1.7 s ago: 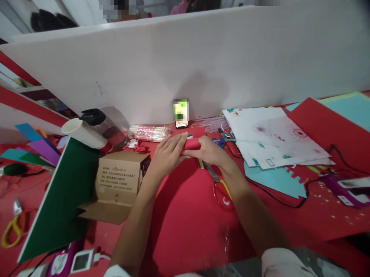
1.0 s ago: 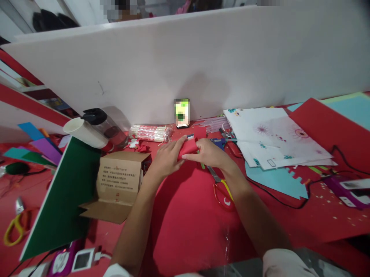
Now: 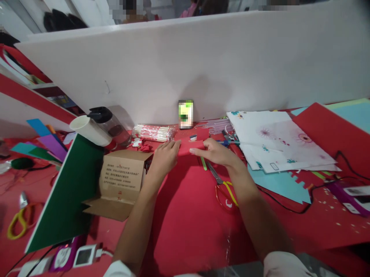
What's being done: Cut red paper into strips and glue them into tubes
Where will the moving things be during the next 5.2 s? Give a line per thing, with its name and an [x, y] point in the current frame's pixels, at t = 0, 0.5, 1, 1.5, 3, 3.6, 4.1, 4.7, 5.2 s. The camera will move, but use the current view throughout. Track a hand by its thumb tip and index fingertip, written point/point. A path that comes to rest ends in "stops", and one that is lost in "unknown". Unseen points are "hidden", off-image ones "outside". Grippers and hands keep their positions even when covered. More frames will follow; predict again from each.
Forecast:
red paper tube: [190, 148] [190, 145] [193, 149] [190, 142] [184, 140] [187, 142] [190, 144] [191, 137] [190, 142]
left hand: [172, 155]/[180, 144] [186, 153]/[183, 133] [189, 160]/[188, 154] [200, 156]/[195, 143] [195, 152]/[187, 137] [194, 153]/[191, 143] [193, 156]/[189, 145] [184, 144]/[180, 134] [180, 141]/[178, 137]
right hand: [188, 152]/[203, 156] [196, 142]/[207, 150] [193, 152]/[194, 151] [184, 147]/[186, 131] [184, 143]/[187, 131] [183, 143]/[185, 137] [187, 139]/[190, 128] [209, 127]/[208, 123] [203, 139]/[200, 136]

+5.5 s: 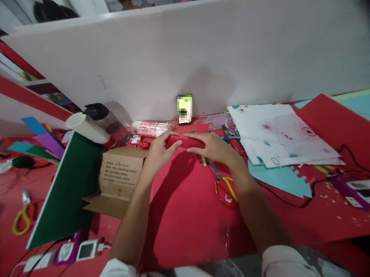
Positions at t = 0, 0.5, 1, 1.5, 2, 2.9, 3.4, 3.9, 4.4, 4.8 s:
red paper sheet: hidden [184, 178] [186, 183] [185, 181] [207, 173] [181, 239] [181, 208] [181, 186] [178, 182] [178, 182]
blue hot glue gun: [225, 138] [225, 138] [225, 138] [225, 138] [225, 138] [225, 138] [225, 138] [225, 138] [225, 138] [218, 140]
left hand: [181, 141]/[181, 138] [179, 170]/[180, 163] [179, 173]/[184, 173] [182, 161]/[178, 162] [182, 149]/[180, 147] [171, 196]/[166, 189] [173, 181]/[172, 180] [167, 176]/[170, 166] [156, 184]/[171, 177] [156, 186]/[173, 176]
right hand: [186, 150]/[181, 136] [191, 147]/[191, 137] [184, 149]/[183, 140] [187, 158]/[181, 151] [213, 157]/[207, 153] [187, 177]/[173, 166] [188, 176]/[186, 176] [193, 169]/[190, 167] [205, 157]/[204, 158] [220, 147]/[224, 143]

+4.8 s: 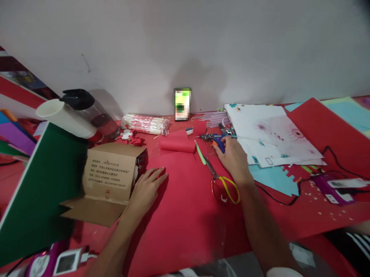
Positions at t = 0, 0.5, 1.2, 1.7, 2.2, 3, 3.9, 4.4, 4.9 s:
blue hot glue gun: [216, 138] [223, 132] [229, 129] [229, 132] [254, 123] [205, 159] [190, 166] [195, 164] [201, 161]
red paper strip: [198, 127] [204, 125] [209, 133] stops
left hand: [149, 187]/[168, 176] [151, 183]/[167, 175] [155, 183]/[167, 174] [208, 163]/[212, 151] [209, 168]/[215, 156] [175, 177]/[168, 169] [174, 178]/[171, 174] stops
right hand: [217, 146]/[221, 142] [226, 144]/[226, 140] [230, 143]/[226, 133] [228, 145]/[223, 137] [248, 137]/[249, 132] [202, 164]/[199, 164] [188, 169]/[197, 173] [191, 167]/[196, 170] [197, 165]/[200, 166]

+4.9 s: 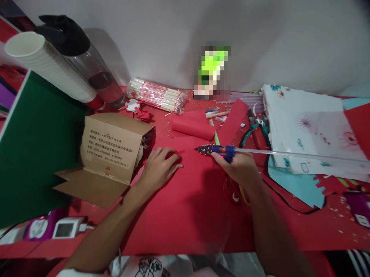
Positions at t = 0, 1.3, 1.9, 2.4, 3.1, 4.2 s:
blue hot glue gun: [219, 152] [220, 155] [218, 154] [224, 165] [224, 165] [231, 182]
right hand: [213, 155]/[215, 156] [215, 158]/[217, 160] [214, 156]/[221, 164] [218, 167]/[227, 176] [220, 170]/[223, 173] [225, 188]/[242, 194]

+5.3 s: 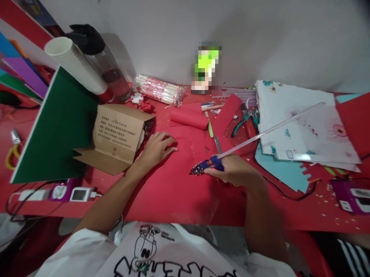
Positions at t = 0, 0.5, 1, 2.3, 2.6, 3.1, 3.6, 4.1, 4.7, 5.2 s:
blue hot glue gun: [209, 165] [208, 166] [210, 167] [198, 141] [199, 144] [201, 147] [203, 154] [202, 152] [204, 162] [212, 152]
right hand: [203, 169]/[217, 174] [203, 170]/[216, 171] [206, 170]/[218, 170] [194, 143]/[202, 147] [194, 145]/[202, 149] [196, 149]/[202, 154] [197, 156]/[208, 163] [198, 153]/[205, 160] [200, 165]/[214, 171] [207, 155]/[211, 157]

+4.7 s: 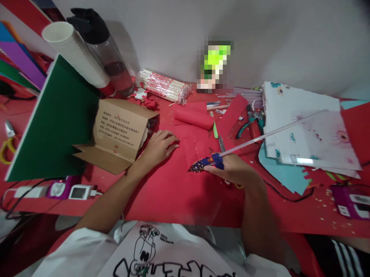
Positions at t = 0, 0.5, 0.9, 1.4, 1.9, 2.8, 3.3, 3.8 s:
blue hot glue gun: [209, 163] [218, 153] [206, 143] [209, 143] [214, 141] [210, 148] [210, 150] [213, 151]
right hand: [204, 167]/[218, 173] [212, 157]/[216, 158] [202, 145]/[210, 150] [203, 145]/[211, 150] [209, 143]/[215, 146] [206, 149]/[213, 153] [205, 151]/[214, 154] [207, 151]/[217, 156]

